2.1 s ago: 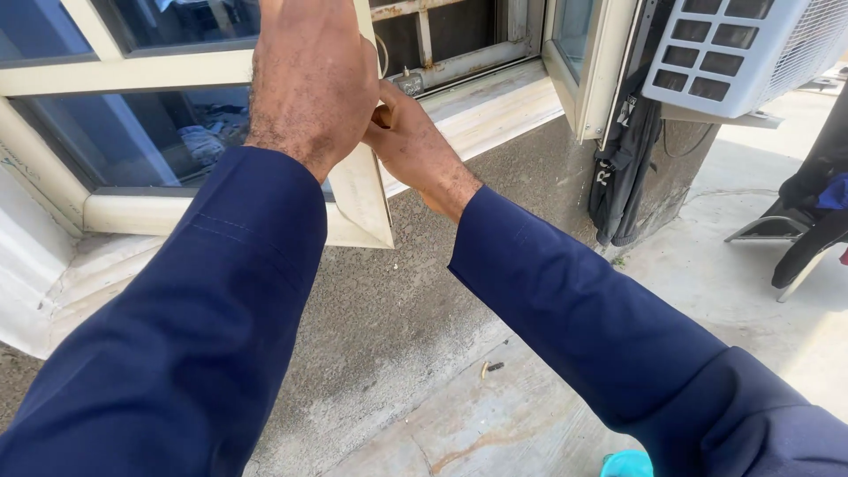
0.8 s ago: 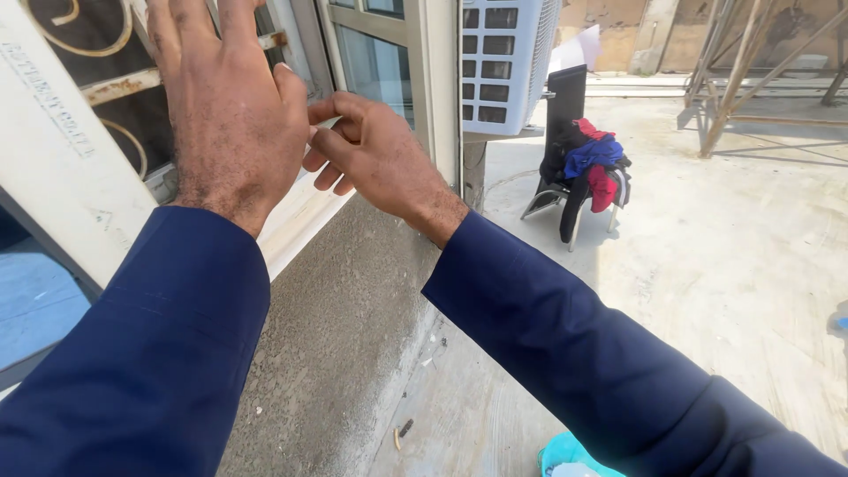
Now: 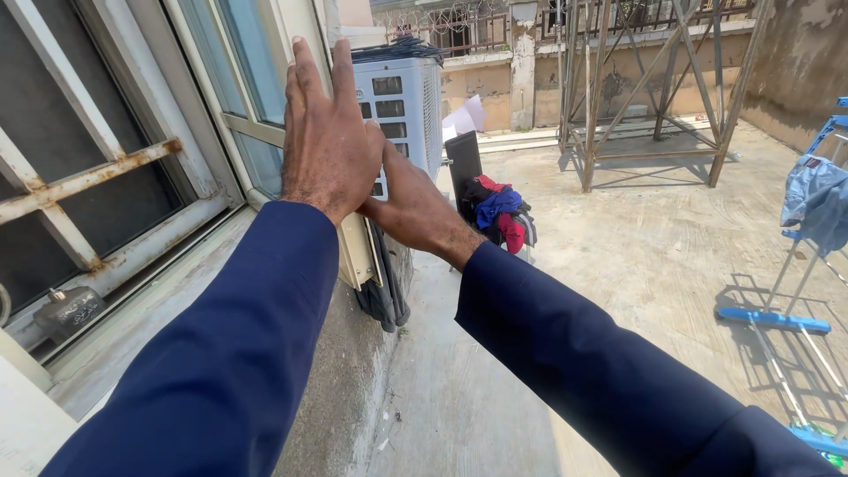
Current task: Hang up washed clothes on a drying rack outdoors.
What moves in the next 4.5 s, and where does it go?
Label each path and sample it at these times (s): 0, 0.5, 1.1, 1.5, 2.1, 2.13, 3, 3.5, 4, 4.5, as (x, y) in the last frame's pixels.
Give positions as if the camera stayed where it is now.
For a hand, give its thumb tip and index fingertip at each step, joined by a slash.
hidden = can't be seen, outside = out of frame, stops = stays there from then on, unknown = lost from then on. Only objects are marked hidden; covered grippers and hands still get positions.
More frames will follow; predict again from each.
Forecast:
cream-framed window sash: (272, 99) (262, 55) (240, 36) (118, 9) outside outside hidden hidden hidden hidden
left hand: (364, 125)/(334, 42) (355, 128)/(334, 67) (310, 117)/(273, 53) (212, 117)/(151, 62) (134, 153)/(19, 59) (149, 157)/(39, 65) outside/(507, 434) (562, 475)/(566, 458) outside outside
right hand: (341, 196)/(370, 130) (328, 199)/(351, 140) (278, 208)/(304, 146) (192, 255)/(222, 171) (215, 344)/(244, 269) (237, 346)/(263, 275) outside outside/(644, 465) outside outside

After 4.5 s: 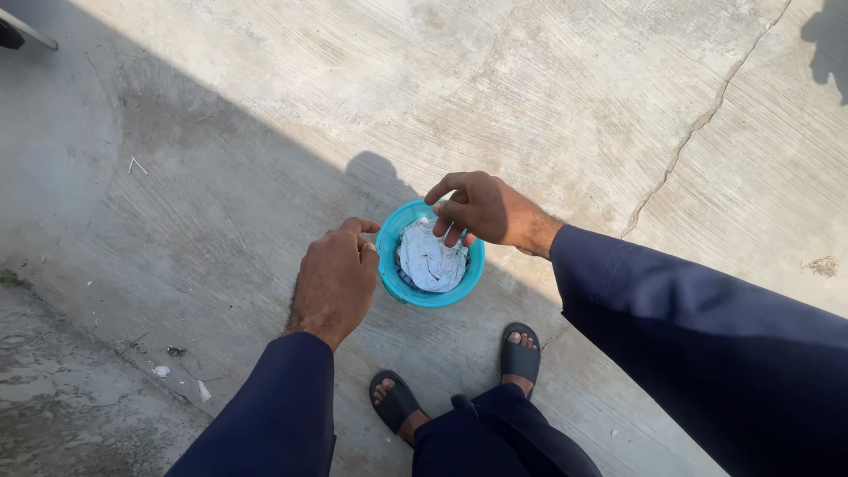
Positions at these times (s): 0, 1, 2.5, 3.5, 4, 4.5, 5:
white floral garment with pink bow: (432, 257) (432, 225) (423, 397) outside (676, 419) outside outside
left hand: (369, 246)/(370, 232) (403, 202)/(399, 187) (391, 279)/(380, 231) (549, 151)/(523, 126) (569, 254)/(548, 190) (645, 197)/(672, 135) unknown
right hand: (441, 207)/(432, 201) (443, 235)/(453, 229) (420, 362)/(407, 299) (636, 453)/(632, 400) outside outside outside

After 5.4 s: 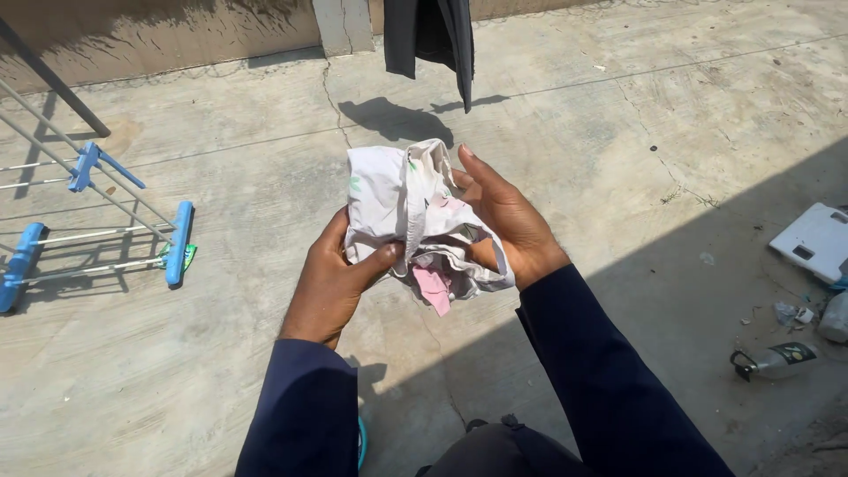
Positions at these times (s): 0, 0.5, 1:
white floral garment with pink bow: (417, 223) (399, 254) (382, 291)
left hand: (400, 248)/(380, 205) (346, 218)/(364, 210) (282, 246)/(308, 223)
right hand: (468, 147)/(418, 166) (436, 232)/(425, 213) (491, 209)/(466, 207)

